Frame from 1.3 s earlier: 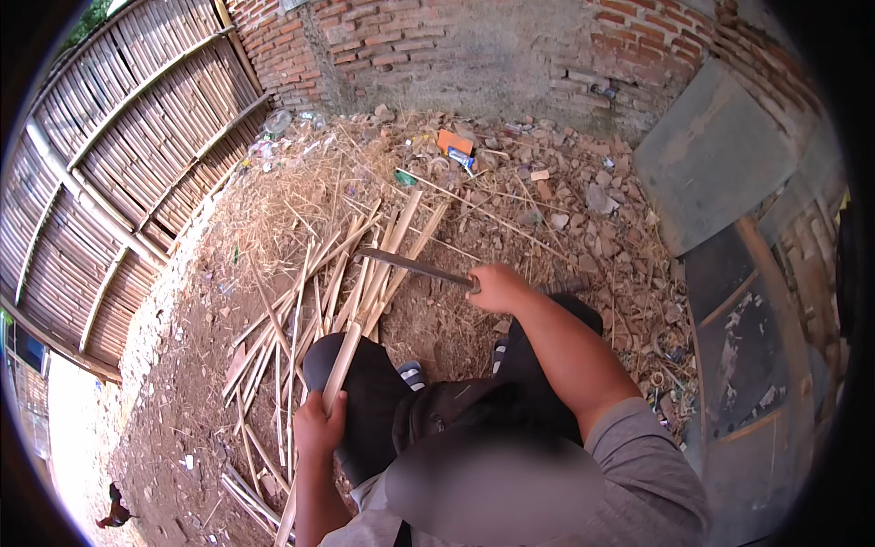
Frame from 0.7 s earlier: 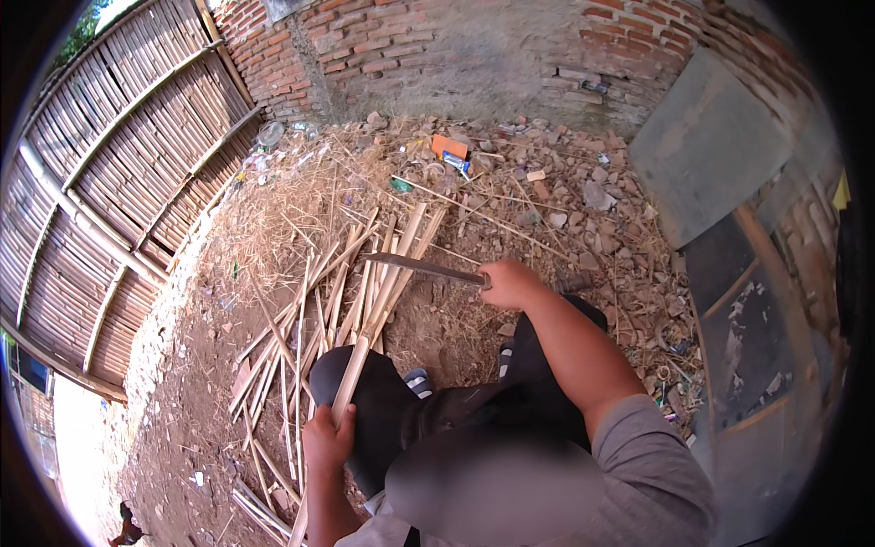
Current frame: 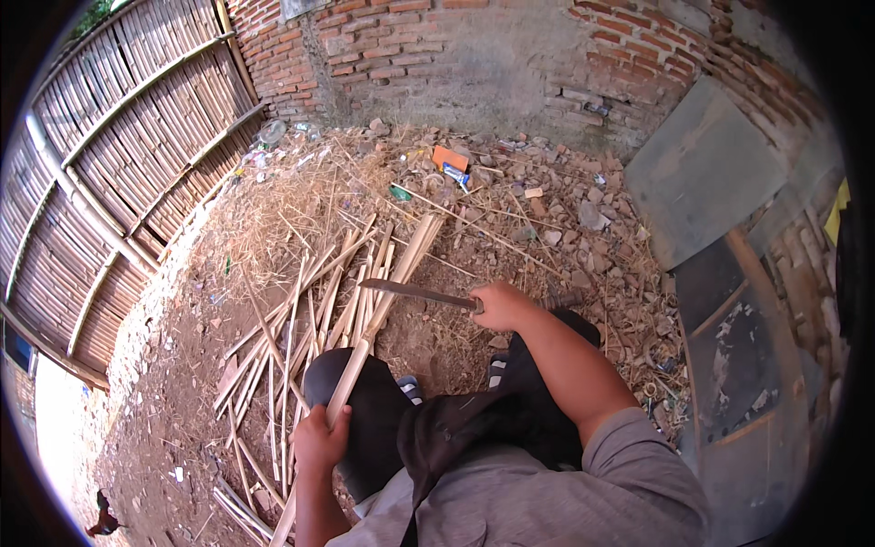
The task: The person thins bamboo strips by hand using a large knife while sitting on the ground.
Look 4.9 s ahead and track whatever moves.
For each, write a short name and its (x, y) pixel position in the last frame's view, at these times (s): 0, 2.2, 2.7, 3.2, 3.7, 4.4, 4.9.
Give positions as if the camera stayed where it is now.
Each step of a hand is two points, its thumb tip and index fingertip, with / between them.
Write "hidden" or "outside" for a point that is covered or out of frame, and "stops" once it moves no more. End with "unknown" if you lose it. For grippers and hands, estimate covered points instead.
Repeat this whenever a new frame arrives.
long bamboo strip: (365, 342) (357, 340) (356, 340) (354, 341) (355, 341) (347, 341) (347, 341)

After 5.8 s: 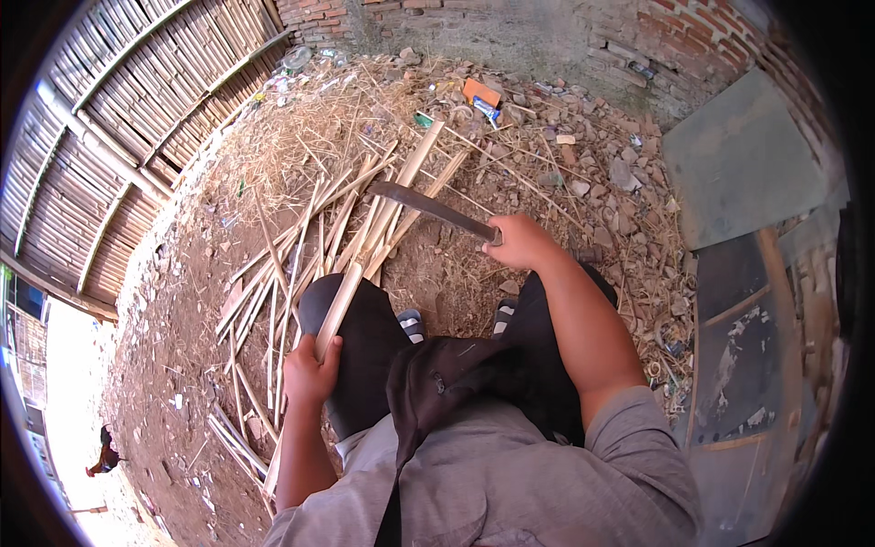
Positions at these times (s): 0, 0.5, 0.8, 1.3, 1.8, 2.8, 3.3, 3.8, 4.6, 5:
large knife: (442, 211) (450, 206) (451, 203) (465, 185) (456, 196) (440, 224) (440, 224) (440, 224) (460, 175) (471, 169)
long bamboo strip: (357, 265) (357, 266) (354, 264) (353, 264) (353, 265) (351, 264) (350, 264) (351, 264) (340, 264) (338, 260)
right hand: (488, 251)/(490, 237) (489, 248)/(493, 232) (487, 246)/(492, 229) (495, 235)/(501, 221) (492, 238)/(500, 222) (483, 256)/(486, 240) (469, 260)/(483, 244) (468, 257)/(486, 245) (488, 213)/(508, 211) (491, 217)/(507, 217)

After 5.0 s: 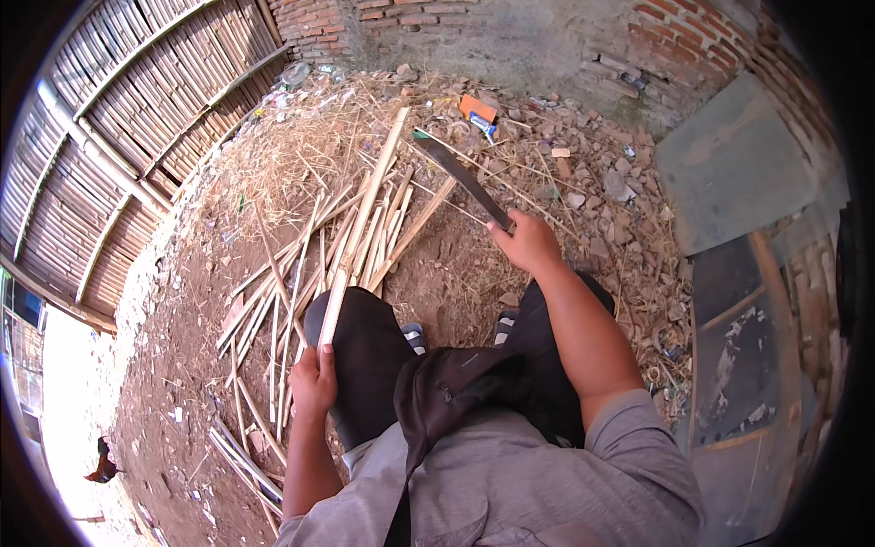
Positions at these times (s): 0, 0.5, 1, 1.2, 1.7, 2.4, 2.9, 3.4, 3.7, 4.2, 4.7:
large knife: (470, 183) (458, 202) (568, 164) (557, 161) (443, 186) (450, 195) (443, 201) (422, 234) (427, 241) (436, 220) (449, 193)
long bamboo strip: (342, 273) (317, 277) (295, 304) (286, 327) (280, 295) (424, 241) (414, 212) (409, 254) (402, 259) (399, 246) (400, 246)
left hand: (328, 345)/(320, 368) (309, 352)/(318, 367) (297, 372)/(286, 389) (292, 390)/(283, 404) (287, 375)/(280, 392) (407, 273)/(388, 279) (386, 276)/(368, 277) (362, 351)/(340, 326) (325, 398)/(304, 401) (335, 361)/(314, 378) (338, 362)/(317, 379)
right hand: (491, 230)/(506, 229) (487, 250)/(501, 239) (536, 194)/(545, 205) (527, 200)/(538, 208) (480, 229)/(491, 215) (499, 231)/(503, 220) (489, 237)/(491, 220) (474, 265)/(476, 247) (472, 268)/(478, 250) (482, 252)/(484, 241) (480, 242)/(484, 228)

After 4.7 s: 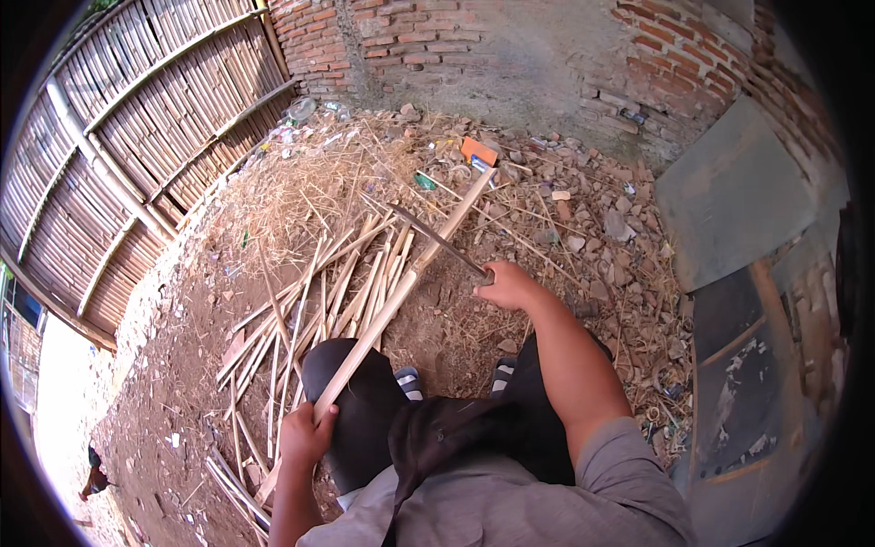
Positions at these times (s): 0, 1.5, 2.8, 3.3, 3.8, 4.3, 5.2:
large knife: (446, 245) (417, 308) (419, 304) (430, 279) (448, 253) (420, 302) (429, 273)
long bamboo strip: (396, 298) (386, 303) (381, 294) (380, 296) (381, 293) (378, 294) (374, 291)
right hand: (476, 295)/(481, 280) (463, 332)/(468, 315) (466, 328)/(470, 312) (466, 316)/(471, 295) (477, 299)/(485, 281) (467, 325)/(467, 308) (463, 315)/(468, 295)

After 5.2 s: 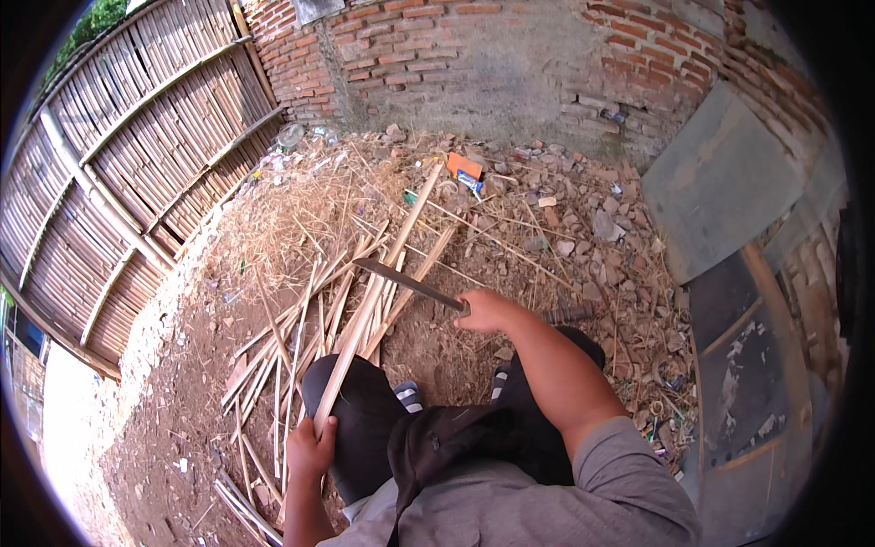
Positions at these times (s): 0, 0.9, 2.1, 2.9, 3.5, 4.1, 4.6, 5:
large knife: (420, 287) (418, 287) (427, 282) (422, 292) (427, 281) (435, 270) (418, 299) (426, 276)
right hand: (455, 326)/(459, 306) (454, 327)/(459, 310) (471, 316)/(470, 297) (463, 322)/(466, 303) (463, 321)/(469, 300) (467, 315)/(474, 296) (461, 327)/(464, 311) (461, 322)/(465, 301)

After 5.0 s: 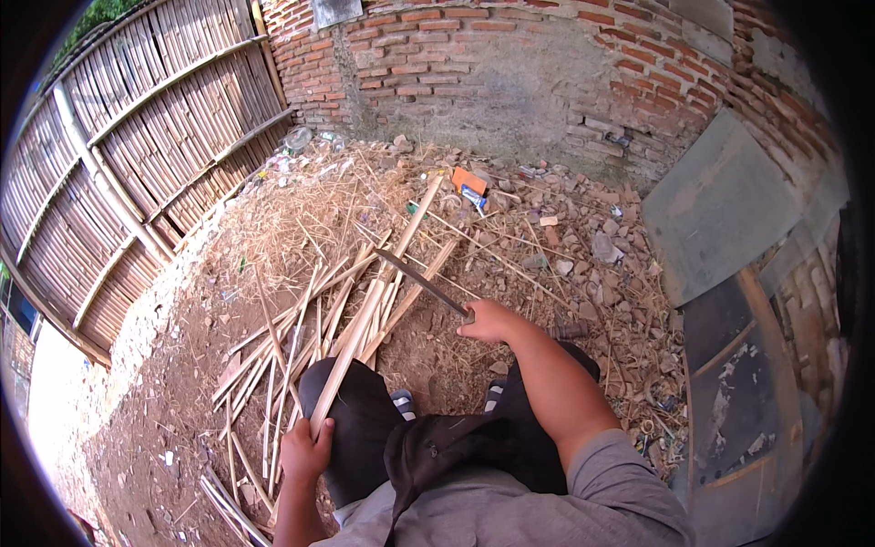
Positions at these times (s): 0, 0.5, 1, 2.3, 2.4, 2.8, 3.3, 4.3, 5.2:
large knife: (429, 286) (424, 297) (429, 297) (415, 315) stops
right hand: (460, 333)/(465, 313) (460, 336)/(466, 326) (465, 333)/(467, 316) (455, 345)/(458, 330) stops

